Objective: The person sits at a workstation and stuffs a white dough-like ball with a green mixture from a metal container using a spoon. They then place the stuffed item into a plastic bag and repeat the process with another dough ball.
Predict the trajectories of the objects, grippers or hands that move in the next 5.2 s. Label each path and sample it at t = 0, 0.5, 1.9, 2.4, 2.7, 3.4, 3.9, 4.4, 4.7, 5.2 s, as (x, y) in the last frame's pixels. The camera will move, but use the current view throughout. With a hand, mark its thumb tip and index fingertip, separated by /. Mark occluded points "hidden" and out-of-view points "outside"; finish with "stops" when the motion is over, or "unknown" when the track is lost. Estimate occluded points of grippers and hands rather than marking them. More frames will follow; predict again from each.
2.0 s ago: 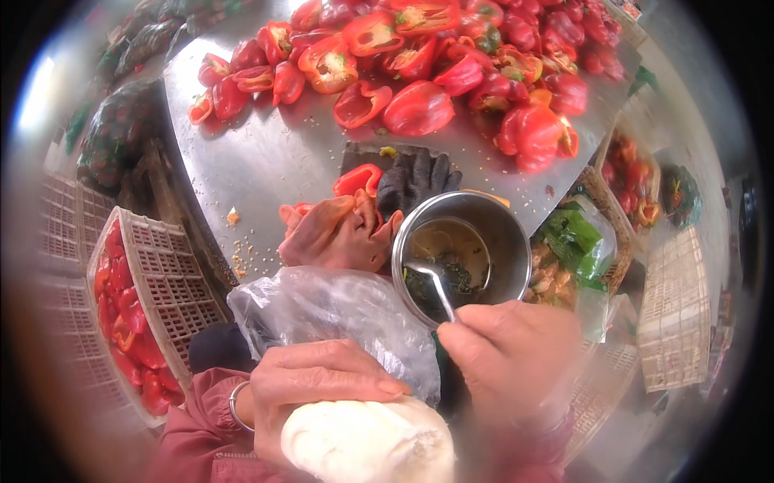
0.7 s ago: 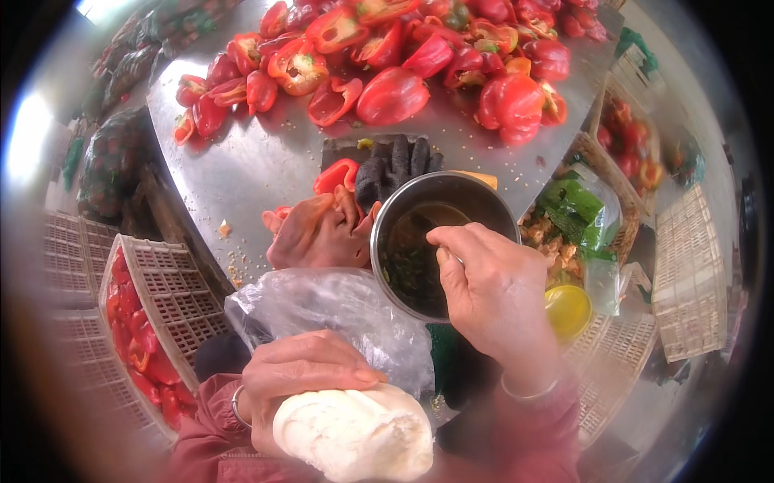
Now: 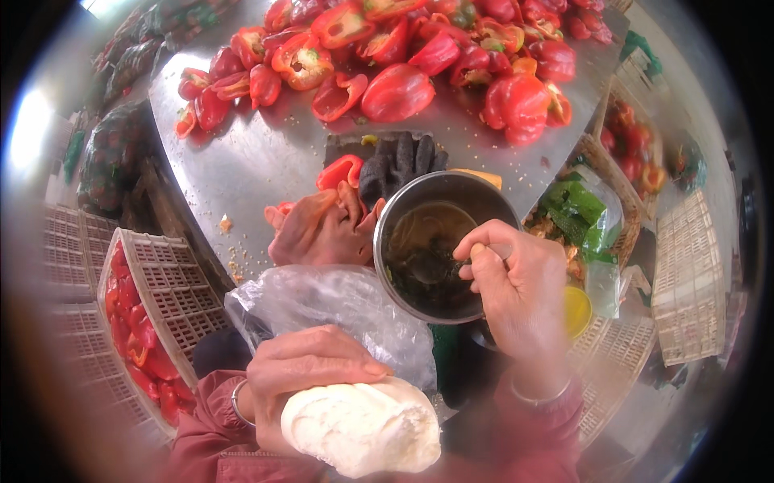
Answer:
white steamed bun: (360, 426) (361, 427) (364, 425) (365, 423) (368, 414) (349, 319) (369, 329) (366, 473) (346, 472) (315, 479)
metal spoon: (450, 257) (457, 250) (441, 237) (441, 246) (441, 252) (479, 238) (517, 315) (515, 346) (514, 363) (481, 256)
left hand: (358, 444)/(381, 373) (362, 445)/(383, 374) (379, 451)/(378, 372) (379, 447)/(378, 371) (372, 437)/(379, 358) (344, 360)/(326, 276) (370, 371)/(353, 287) outside/(350, 450) outside/(351, 428) outside/(317, 427)
right hand: (474, 251)/(465, 254) (483, 244)/(476, 242) (450, 234)/(451, 230) (450, 245)/(437, 254) (488, 231)/(464, 243) (561, 219)/(538, 221) (642, 280)/(616, 299) unknown

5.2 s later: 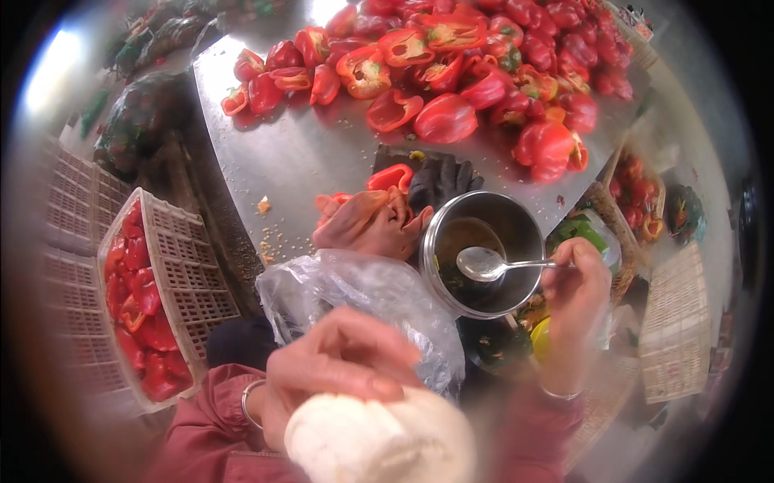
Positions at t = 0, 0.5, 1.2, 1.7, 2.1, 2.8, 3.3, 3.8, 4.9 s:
white steamed bun: (380, 440) (335, 461) (275, 481) (320, 310) (350, 261) (364, 336) (400, 348) (390, 364) (353, 406)
metal spoon: (508, 266) (517, 258) (488, 257) (554, 297) (368, 401) (445, 346) (446, 340) (448, 334) hidden
clear plastic bag with greens: (360, 302) (360, 302) (360, 302) (360, 302) (360, 302) (365, 300) (366, 289) (369, 291) (384, 322)
left hand: (336, 451)/(389, 383) (283, 481)/outside (246, 454)/(307, 431) (277, 286)/(317, 267) (301, 242)/(360, 215) (365, 346)/(372, 316) (389, 359)/(402, 324) (380, 374)/(395, 340) (346, 416)/(357, 385)
right hand: (584, 244)/(565, 257) (572, 245)/(551, 257) (531, 287)/(520, 274) (653, 345)/(608, 326) (402, 413)/(403, 417) (462, 348)/(467, 347) (473, 343)/(475, 339) (462, 350)/(468, 351) (447, 345)/(454, 342)

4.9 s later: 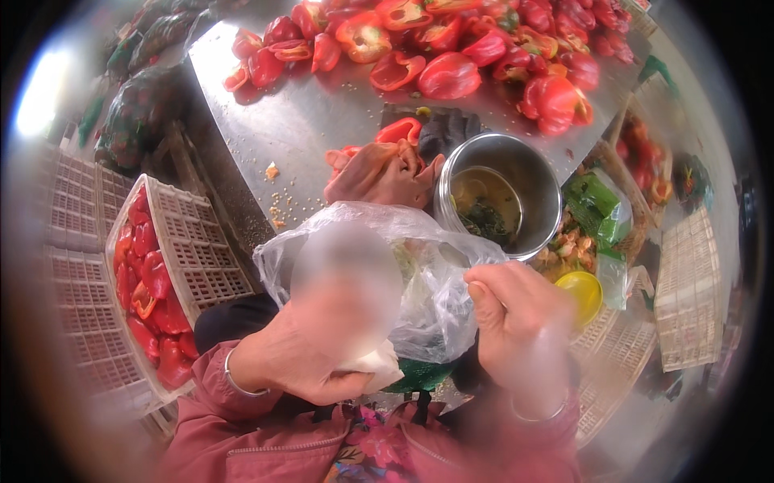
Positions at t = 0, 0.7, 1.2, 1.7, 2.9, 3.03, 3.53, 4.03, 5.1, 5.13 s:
white steamed bun: (375, 365) (369, 358) (385, 333) (384, 325) (376, 316) (375, 316) (375, 315) (373, 318) (362, 319) (360, 318)
metal spoon: hidden hidden (418, 290) (429, 285) (416, 271) (417, 270) (428, 266) (432, 269) (482, 373) (485, 385)
clear plastic bag with greens: (402, 275) (385, 263) (378, 251) (381, 261) (368, 260) (369, 259) (375, 267) (378, 271) (397, 286) (395, 285)
left hand: (368, 376)/(378, 341) (354, 378)/(365, 330) (372, 344)/(370, 312) (376, 336)/(364, 312) (381, 333)/(371, 306) (379, 334)/(377, 304) (369, 329)/(367, 300) (365, 333)/(370, 300) (359, 331)/(373, 300) (358, 332)/(373, 301)
right hand: (470, 288)/(478, 283) (452, 314)/(466, 315) (424, 324)/(438, 320) (445, 301)/(456, 302) (439, 268)/(432, 275) (441, 266)/(432, 273) (476, 258)/(453, 265) (493, 256)/(465, 266) (585, 289)/(555, 327) (595, 296)/(564, 340)

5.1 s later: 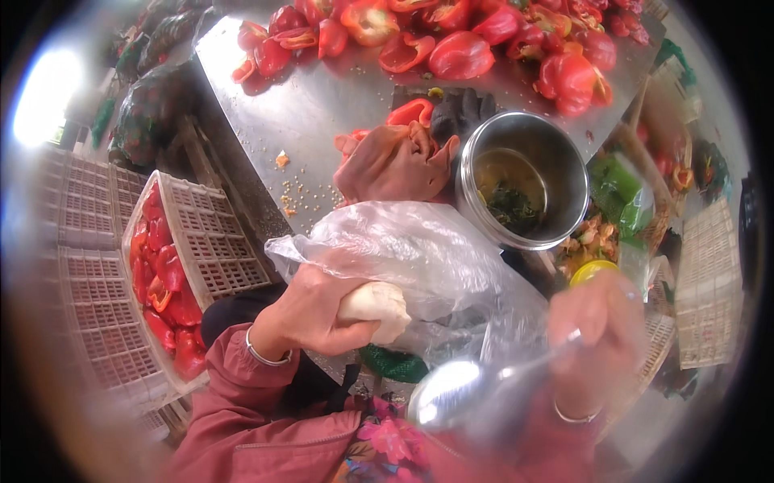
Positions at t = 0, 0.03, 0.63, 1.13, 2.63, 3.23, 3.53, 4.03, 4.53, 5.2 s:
white steamed bun: (375, 310) (373, 309) (375, 313) (361, 307) (363, 303) (378, 308) (380, 305) (377, 301) (378, 296) (376, 288)
metal spoon: (498, 376) (501, 390) (485, 364) hidden hidden hidden hidden (473, 324) (393, 244) (397, 238)
clear plastic bag with greens: (414, 275) (412, 274) (402, 269) (372, 257) (373, 245) (377, 244) (377, 244) (381, 255) (368, 240) (373, 248)
left hand: (371, 323)/(388, 290) (370, 324)/(387, 291) (365, 331)/(373, 294) (353, 320)/(356, 291) (354, 313)/(344, 287) (369, 323)/(364, 294) (367, 323)/(365, 294) (366, 316)/(360, 289) (369, 310)/(359, 281) (370, 304)/(363, 281)
right hand: (615, 286)/(580, 328) (625, 295)/(589, 343) (657, 325)/(587, 351) (404, 302)/(413, 280) (418, 281)/(400, 261) (424, 281)/(419, 254) (419, 276)/(416, 245) (591, 409)/(517, 301) (395, 257)/(406, 253) (418, 239)/(414, 240)

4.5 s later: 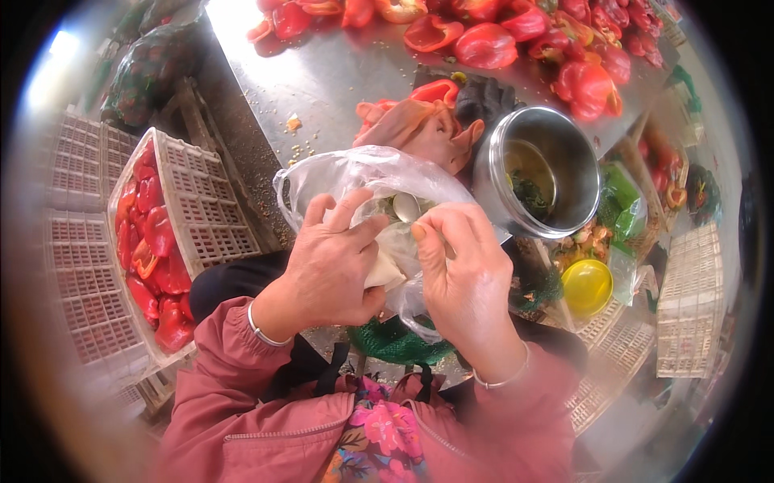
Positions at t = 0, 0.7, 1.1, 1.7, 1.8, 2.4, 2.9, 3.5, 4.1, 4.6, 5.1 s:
white steamed bun: (385, 270) (380, 262) (378, 266) (373, 261) (373, 260) (371, 264) (374, 272) (338, 275) (415, 441) hidden hidden
metal spoon: (412, 216) (411, 212) (427, 215) (429, 219) (423, 214) (419, 213) (432, 209) (517, 416) (628, 190) (577, 157) (549, 168)
clear plastic bag with greens: (381, 211) (382, 221) (384, 224) (381, 221) (381, 221) (380, 222) (380, 225) (403, 238) stops
left hand: (374, 284)/(366, 254) (374, 278)/(367, 255) (373, 279)/(369, 255) (370, 270)/(355, 247) (367, 271)/(355, 246) (367, 270)/(371, 240) (367, 282)/(371, 247) (323, 303)/(351, 245) (356, 468)/(439, 381) outside (356, 465)/(470, 454)
right hand: (413, 229)/(425, 226) (433, 214)/(427, 215) (467, 202)/(445, 215) (454, 209)/(438, 214) (445, 209)/(435, 213) (457, 202)/(433, 214) (487, 198)/(458, 210) (658, 293)/(612, 346) (714, 236)/(675, 211) (592, 174)/(589, 181) (569, 168)/(567, 178)

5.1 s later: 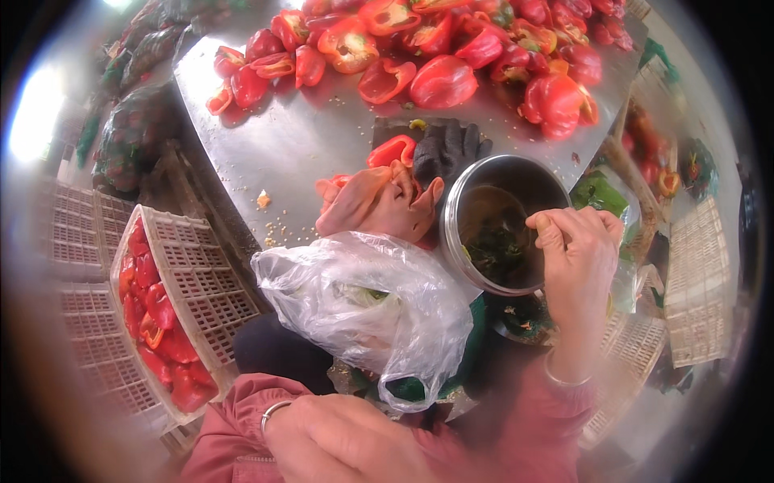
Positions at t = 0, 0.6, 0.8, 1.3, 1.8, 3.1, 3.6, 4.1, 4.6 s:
white steamed bun: hidden (272, 259) (265, 258) (266, 270) (310, 269) (391, 257) (400, 253) (402, 262) (401, 275)
metal spoon: (521, 220) (533, 217) (545, 220) (532, 226) (519, 233) hidden (508, 227) (513, 223) (521, 215)
left hand: outside (226, 292)/(251, 202) (227, 293)/(243, 203) (206, 297)/(243, 216) (249, 298)/(295, 207) (344, 278)/(387, 211) (358, 260)/(398, 195) (354, 271)/(387, 213) (369, 299)/(375, 243)
right hand: (543, 217)/(543, 226) (561, 209)/(557, 217) (558, 223)/(561, 229) (544, 241)/(549, 255) (548, 227)/(546, 243) (504, 220)/(495, 241) (545, 211)/(524, 237) (560, 210)/(537, 232) (550, 221)/(542, 230)

